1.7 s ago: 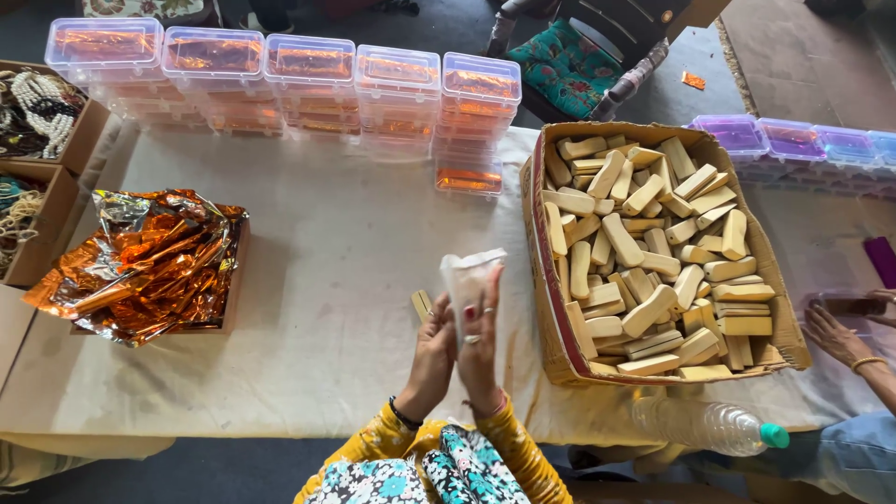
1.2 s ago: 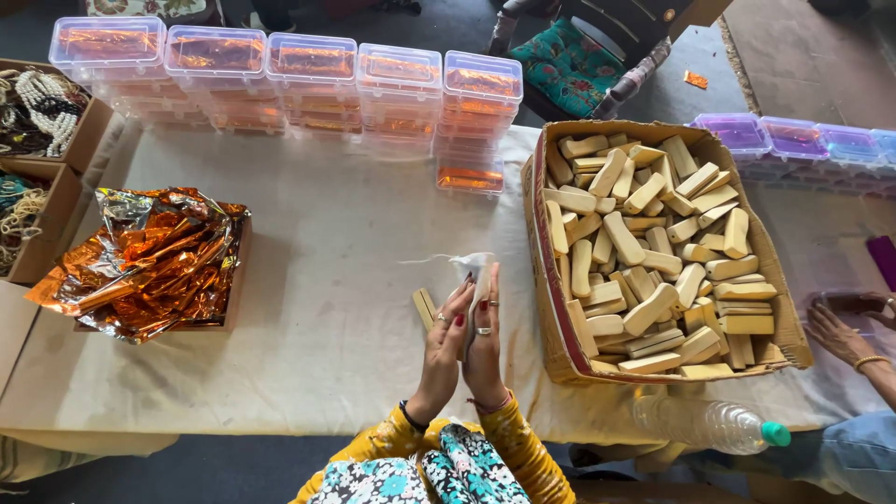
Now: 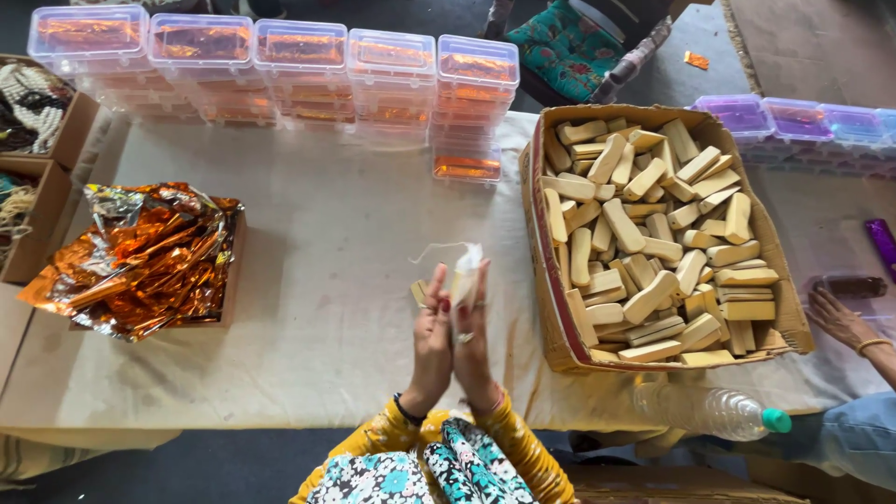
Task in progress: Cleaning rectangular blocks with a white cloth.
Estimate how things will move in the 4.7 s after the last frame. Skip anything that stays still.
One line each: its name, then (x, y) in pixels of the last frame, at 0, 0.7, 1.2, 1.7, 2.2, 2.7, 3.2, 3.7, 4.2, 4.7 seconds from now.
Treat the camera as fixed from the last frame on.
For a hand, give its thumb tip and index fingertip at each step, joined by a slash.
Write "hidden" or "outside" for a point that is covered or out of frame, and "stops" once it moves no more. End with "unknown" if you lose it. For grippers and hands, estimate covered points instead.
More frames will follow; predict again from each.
white cloth: (468, 270) (446, 288) (439, 301) (448, 288) (463, 278) (467, 270) (461, 269) (483, 316) (496, 295) (450, 304)
pair of wooden blocks: (461, 291) (448, 274) (440, 280) (449, 290) (458, 300) (467, 310) (468, 290) (453, 304) (456, 315) (433, 318)
left hand: (441, 300)/(446, 270) (433, 297)/(446, 270) (427, 301)/(436, 271) (445, 307)/(445, 272) (447, 309)/(461, 291) (452, 307)/(462, 277) (456, 302)/(460, 271) (444, 295)/(449, 272) (446, 296)/(457, 272) (390, 280)/(455, 278)
right hand: (464, 305)/(480, 265) (439, 338)/(460, 277) (434, 335)/(451, 278) (445, 332)/(462, 274) (469, 325)/(477, 265) (479, 309)/(490, 257) (478, 315)/(483, 271) (506, 296)/(485, 281) (508, 305)/(501, 294) (455, 324)/(455, 313)

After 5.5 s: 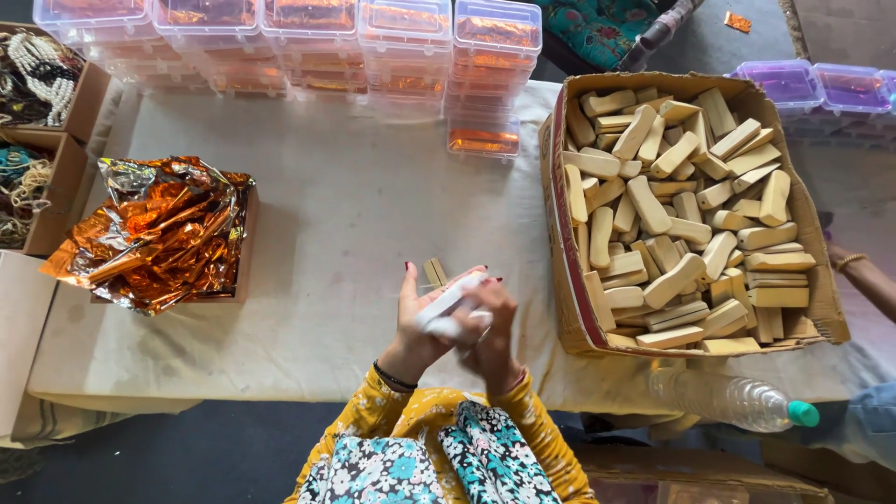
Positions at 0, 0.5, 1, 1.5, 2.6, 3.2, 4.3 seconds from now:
white cloth: (451, 307) (445, 282) (422, 300) (416, 307) (445, 279) (431, 308) (444, 300)
pair of wooden blocks: (446, 308) (446, 314) (459, 275) (459, 279) (435, 303) (487, 302) (431, 312)
left hand: (404, 262)/(480, 269) (410, 270)/(470, 274) (403, 268)/(461, 264) (395, 263)/(459, 262) (408, 262)/(461, 273) (423, 274)/(475, 282) (404, 258)/(459, 275)
right hand: (447, 329)/(449, 312) (465, 319)/(454, 280) (455, 306)/(444, 285) (444, 327)/(427, 307) (461, 308)/(462, 276) (454, 316)/(448, 309) (445, 319)/(453, 294)

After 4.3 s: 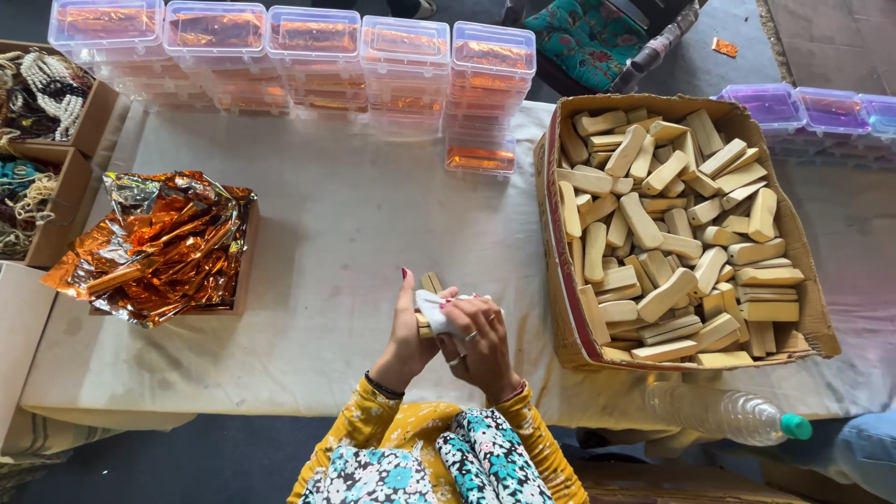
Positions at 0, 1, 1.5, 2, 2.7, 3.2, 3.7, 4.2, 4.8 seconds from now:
white cloth: (438, 312) (454, 350) (467, 346) (474, 350) (447, 350) (465, 366) (522, 306) (512, 301) (505, 310)
pair of wooden blocks: (427, 325) (446, 308) (453, 305) (457, 308) (430, 302) (415, 308) (400, 314) (384, 320) (384, 320)
left hand: (400, 272)/(454, 289) (447, 295)/(449, 278) (453, 301)/(458, 282) (451, 300)/(457, 284) (432, 292)/(435, 274) (482, 324)/(485, 292) (408, 307)/(399, 273) (448, 328)/(430, 276) (455, 299)/(424, 268)
right hand: (440, 330)/(447, 305) (471, 308)/(441, 312) (479, 309)/(449, 334) (479, 309)/(449, 333) (458, 308)/(433, 322) (467, 314)/(443, 308) (546, 297)/(524, 282) (549, 299)/(524, 281) (541, 297)/(515, 284)

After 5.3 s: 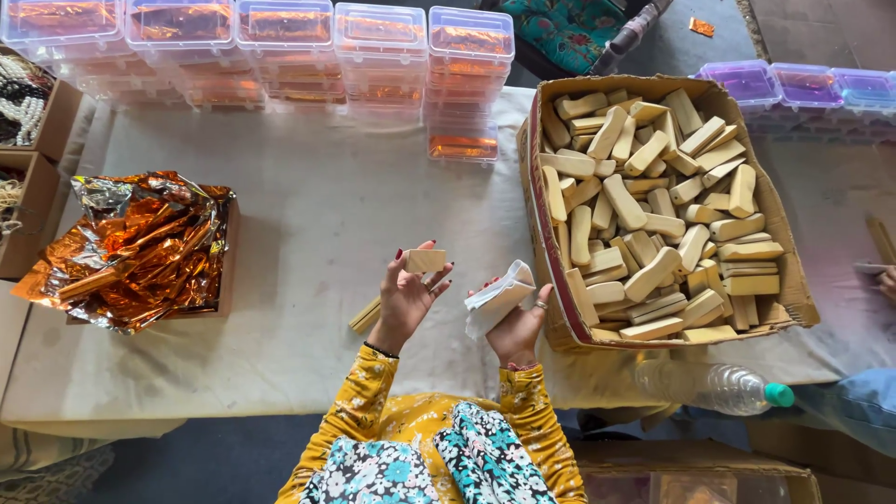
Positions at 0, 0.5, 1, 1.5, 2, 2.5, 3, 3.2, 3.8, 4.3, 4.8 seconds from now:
white cloth: (498, 295) (499, 284) (468, 285) (460, 305) (471, 290) (454, 319) (447, 301) (468, 279) (441, 295) (450, 284) (451, 290)
pair of wooden blocks: (426, 260) (441, 275) (440, 288) (439, 301) (447, 305) (440, 305) (436, 311) (434, 313) (431, 318) hidden hidden
left hand: (400, 256)/(432, 243) (427, 276)/(448, 257) (423, 285)/(453, 277) (422, 287)/(452, 287) (438, 299)/(469, 280) (422, 281)/(454, 261) (413, 278)/(447, 267) (412, 280)/(457, 264) (392, 275)/(458, 262) (393, 273)/(463, 270) (397, 272)/(457, 260)
right hand: (550, 287)/(507, 275) (523, 301)/(504, 267) (447, 315)/(440, 277) (452, 304)/(445, 287) (463, 295)/(476, 257) (456, 301)/(454, 269) (431, 314)/(440, 271) (435, 308)/(438, 268) (442, 307)/(458, 260) (420, 318)/(423, 273) (415, 327)/(405, 290)

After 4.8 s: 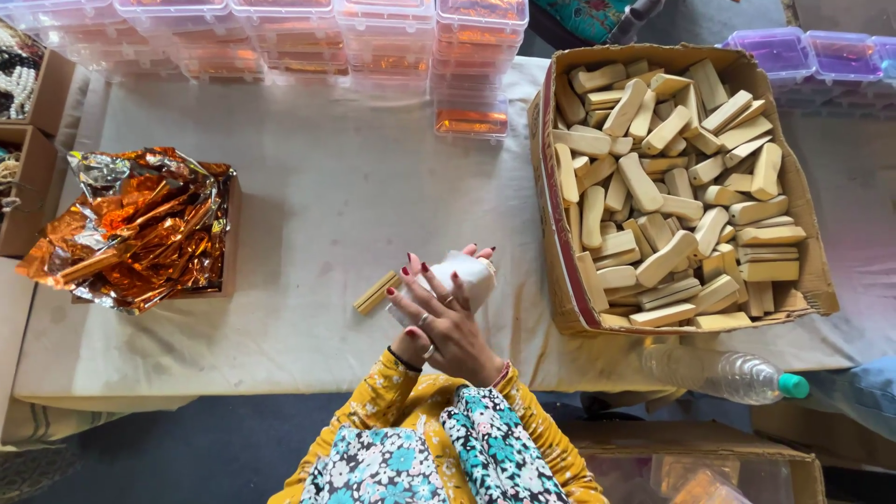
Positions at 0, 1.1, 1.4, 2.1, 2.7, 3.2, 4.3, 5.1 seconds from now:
white cloth: (459, 277) (454, 279) (459, 278) (465, 283) (414, 329) (426, 324) (464, 270) (468, 297)
left hand: (403, 257)/(466, 245) (426, 257)/(480, 254) (430, 261)/(476, 247) (430, 279)/(463, 254) (404, 305)/(425, 279) (408, 310)/(430, 283) (477, 284)/(451, 248) (476, 305)/(446, 255)
right hand: (422, 315)/(412, 277) (448, 291)/(460, 244) (440, 299)/(454, 250) (442, 306)/(455, 258) (404, 332)/(415, 281) (417, 333)/(438, 284) (477, 268)/(445, 261) (470, 274)/(444, 270)

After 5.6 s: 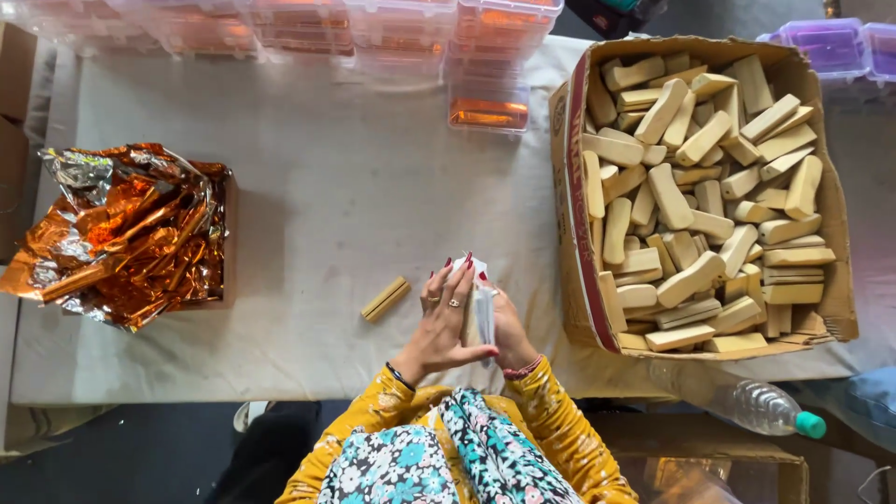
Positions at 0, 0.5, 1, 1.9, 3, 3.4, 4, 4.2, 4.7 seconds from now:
white cloth: (482, 304) (469, 320) (473, 324) (476, 324) (468, 328) (467, 336) (476, 312) stops
pair of wooden blocks: (469, 316) (457, 293) (461, 291) hidden (477, 279) (476, 284) (472, 308) (471, 316) (468, 335)
left hand: (496, 342)/(464, 264) (479, 351)/(455, 267) (478, 340)/(454, 260) (487, 357)/(460, 264) (483, 343)/(449, 262) (482, 339)/(447, 265) (490, 353)/(468, 275) (500, 364)/(459, 269) (496, 360)/(460, 267)
right hand: (478, 279)/(450, 273) (475, 300)/(452, 292) (466, 304)/(451, 297) (477, 289)/(456, 304) (475, 286)/(449, 294) (475, 291)/(453, 304) (490, 277)/(453, 292) (492, 271)/(454, 284) (477, 295)/(461, 294)

